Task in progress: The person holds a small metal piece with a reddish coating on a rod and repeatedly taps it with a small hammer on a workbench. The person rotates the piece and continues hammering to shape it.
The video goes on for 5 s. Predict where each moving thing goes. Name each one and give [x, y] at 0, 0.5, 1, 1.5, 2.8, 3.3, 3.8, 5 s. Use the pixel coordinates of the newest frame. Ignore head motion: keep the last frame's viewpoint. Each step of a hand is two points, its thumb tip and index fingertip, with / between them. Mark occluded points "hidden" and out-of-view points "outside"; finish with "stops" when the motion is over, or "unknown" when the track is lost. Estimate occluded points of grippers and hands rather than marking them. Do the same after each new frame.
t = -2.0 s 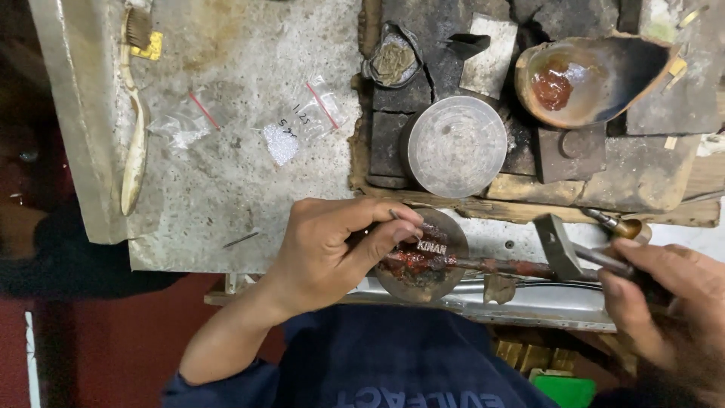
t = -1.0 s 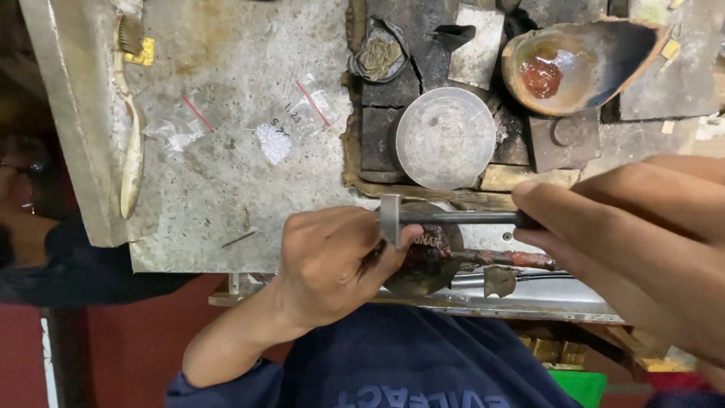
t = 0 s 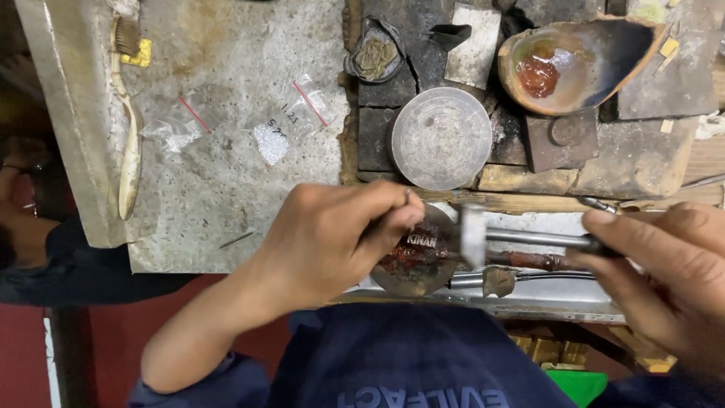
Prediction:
small metal hammer with black grip: [527, 238] [579, 262] [567, 222] [516, 235] [640, 245] [632, 235] [539, 293] [600, 264]
thin metal punch: [407, 199] [427, 194] hidden hidden [373, 224] [389, 233] hidden [373, 229]
red resin-coated rod with lettered piece on round metal base: [431, 254] [431, 254] [431, 254] [431, 254] [431, 254] [430, 258] [417, 263] [382, 273]
left hand: [414, 220]/[411, 217] [427, 213]/[385, 229] [388, 207]/[392, 253] [417, 203]/[393, 255] [382, 235]/[386, 221] [394, 241]/[400, 227] [350, 331]/[355, 317] [370, 232]/[387, 221]
right hand: [576, 266]/[596, 205] [610, 302]/[611, 255] [598, 281]/[617, 240] [552, 280]/[562, 254] [636, 279]/[624, 319] [587, 269]/[631, 262] [531, 344]/[550, 334] [559, 298]/[583, 302]

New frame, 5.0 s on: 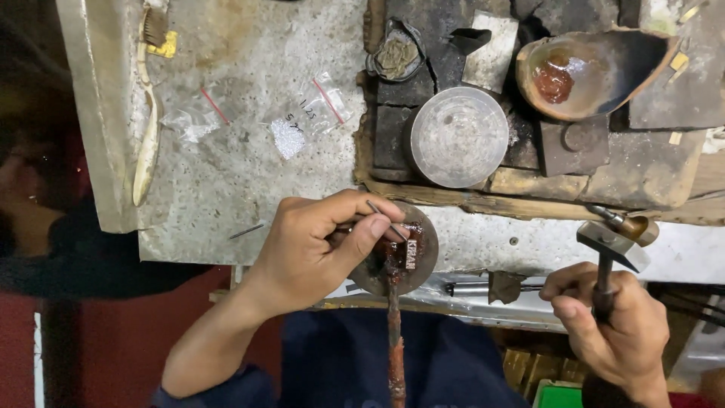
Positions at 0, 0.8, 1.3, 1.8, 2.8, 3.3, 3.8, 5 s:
small metal hammer with black grip: [605, 270] [575, 274] [524, 275] [462, 276] [483, 279] [557, 262] [532, 228] [506, 301]
thin metal punch: [386, 220] [383, 229] hidden hidden hidden [402, 209] [406, 206] hidden
left hand: [384, 221]/[399, 213] [376, 234]/[398, 228] [384, 240]/[398, 233] [391, 246]/[407, 244] [399, 243]/[405, 236] [403, 214]/[404, 230] [409, 212]/[402, 243] [398, 238]/[413, 242]
right hand: [564, 302]/[588, 308] [588, 305]/[592, 284] unknown

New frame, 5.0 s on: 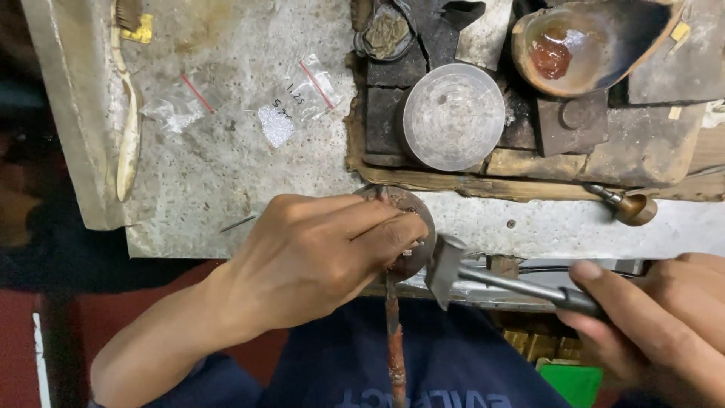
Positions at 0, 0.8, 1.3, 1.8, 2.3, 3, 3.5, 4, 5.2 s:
small metal hammer with black grip: [510, 284] [531, 238] [521, 222] [519, 146] [486, 217] [485, 262] [530, 243] [521, 228] [485, 280]
left hand: [397, 225]/[413, 228] [407, 199]/[418, 205] [404, 197]/[414, 211] [413, 201]/[405, 227] [406, 226]/[402, 228] [410, 221]/[394, 234] [403, 204]/[416, 210] [405, 200]/[418, 209] [401, 228]/[413, 226]
right hand: [570, 319]/[584, 262] [587, 286]/[598, 228] [581, 271]/[589, 216] [585, 208]/[572, 175] [555, 262]/[562, 211] [549, 311]/[553, 248] [590, 293]/[601, 234] [580, 274]/[591, 220] [555, 315]/[566, 253]

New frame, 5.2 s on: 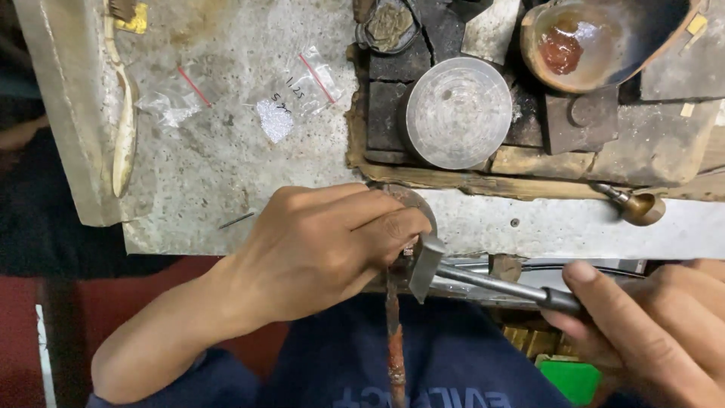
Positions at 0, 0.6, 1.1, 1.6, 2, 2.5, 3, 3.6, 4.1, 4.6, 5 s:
small metal hammer with black grip: [489, 282] [503, 270] [546, 238] [534, 225] [517, 176] [487, 181] [546, 317] [528, 284] [563, 238] [536, 222] [538, 214]
thin metal punch: hidden hidden [411, 194] [410, 191] [414, 194] [416, 201] hidden hidden hidden hidden [363, 235]
red resin-coated rod with lettered piece on round metal base: [393, 272] [393, 272] [393, 272] [393, 272] [393, 272] [393, 272] [393, 272] [393, 272] [387, 250] [361, 226] [367, 223]
left hand: [404, 230]/[417, 229] [407, 231]/[414, 228] [415, 206]/[425, 209] [414, 203]/[423, 217] [420, 205]/[415, 234] [415, 216]/[401, 233] [408, 234]/[423, 230] [407, 231]/[424, 232] [407, 368]/[403, 374] [274, 280]/[285, 253] [367, 241]/[369, 232]
right hand: [561, 320]/[574, 257] [575, 321]/[584, 253] [608, 289]/[614, 231] [593, 276]/[603, 218] [589, 235]/[586, 183] [575, 228]/[551, 190] [601, 340]/[617, 273] [594, 324]/[606, 253] [613, 288]/[616, 244] [575, 258]/[582, 221] [572, 242]/[580, 219]

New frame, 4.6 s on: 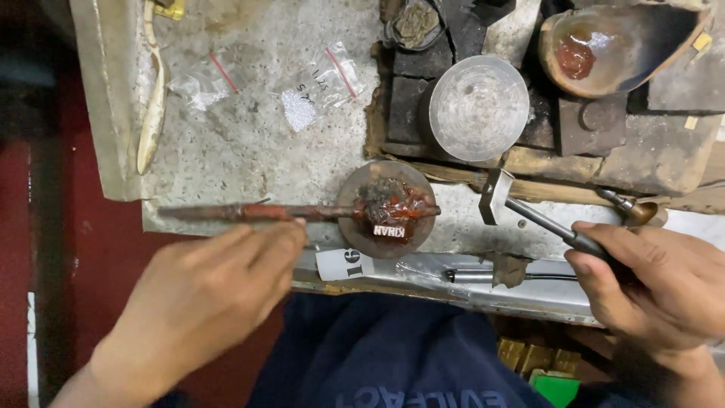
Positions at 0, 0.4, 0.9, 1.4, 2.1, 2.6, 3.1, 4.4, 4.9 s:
small metal hammer with black grip: [540, 220] [542, 214] [536, 212] [527, 213] [397, 169] [463, 232] [491, 283] [573, 222] [471, 252]
thin metal punch: hidden [379, 215] [384, 209] [382, 210] [374, 216] hidden hidden [280, 291] [248, 216]
red resin-coated rod with lettered piece on round metal base: [374, 212] [388, 197] [388, 197] [388, 197] [388, 197] [388, 197] [388, 197] [388, 197] [343, 210]
left hand: [285, 261]/[298, 235] [382, 221]/[385, 212] [376, 212]/[392, 200] [376, 212]/[389, 200] [375, 217]/[389, 214] [383, 233]/[379, 229] [391, 240]/[403, 231] [294, 293]/[303, 278] [259, 222]/[278, 225]
right hand: [577, 255]/[585, 221] [575, 240]/[583, 220] [569, 240]/[577, 216] [560, 238]/[572, 217] [544, 246]/[530, 170] [545, 271]/[551, 208] [557, 317]/[567, 257] [583, 258]/[580, 237] [482, 290]/[471, 272]

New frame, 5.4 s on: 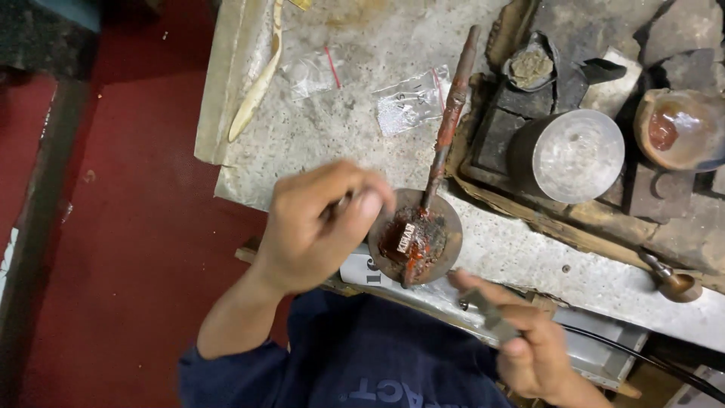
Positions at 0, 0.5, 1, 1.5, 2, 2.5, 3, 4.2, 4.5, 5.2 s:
small metal hammer with black grip: [495, 321] [558, 288] [541, 276] [536, 277] [546, 289] [553, 255] [511, 244] [603, 259] [585, 267] [499, 216]
thin metal punch: [351, 199] [375, 220] [378, 227] [377, 226] [388, 225] [348, 256] [378, 288] [437, 234] stops
red resin-coated rod with lettered piece on round metal base: [419, 224] [415, 223] [415, 223] [415, 223] [415, 223] [423, 223] [444, 214] [468, 220] stops
left hand: [378, 194]/[395, 200] [369, 218]/[387, 217] [370, 226]/[386, 220] [369, 225]/[386, 220] [378, 228]/[392, 221] [351, 264]/[360, 262] [376, 288]/[385, 290] [437, 236]/[446, 229] [439, 233]/[447, 230] [446, 233]/[448, 232]
right hand: [513, 342]/[492, 327] [558, 319]/[528, 290] [549, 308]/[537, 296] [547, 307]/[535, 300] [536, 309]/[531, 300] [447, 279]/[488, 250] [462, 273]/[519, 246] [571, 278]/[579, 266] [590, 298]/[609, 283] [601, 290]/[583, 223]

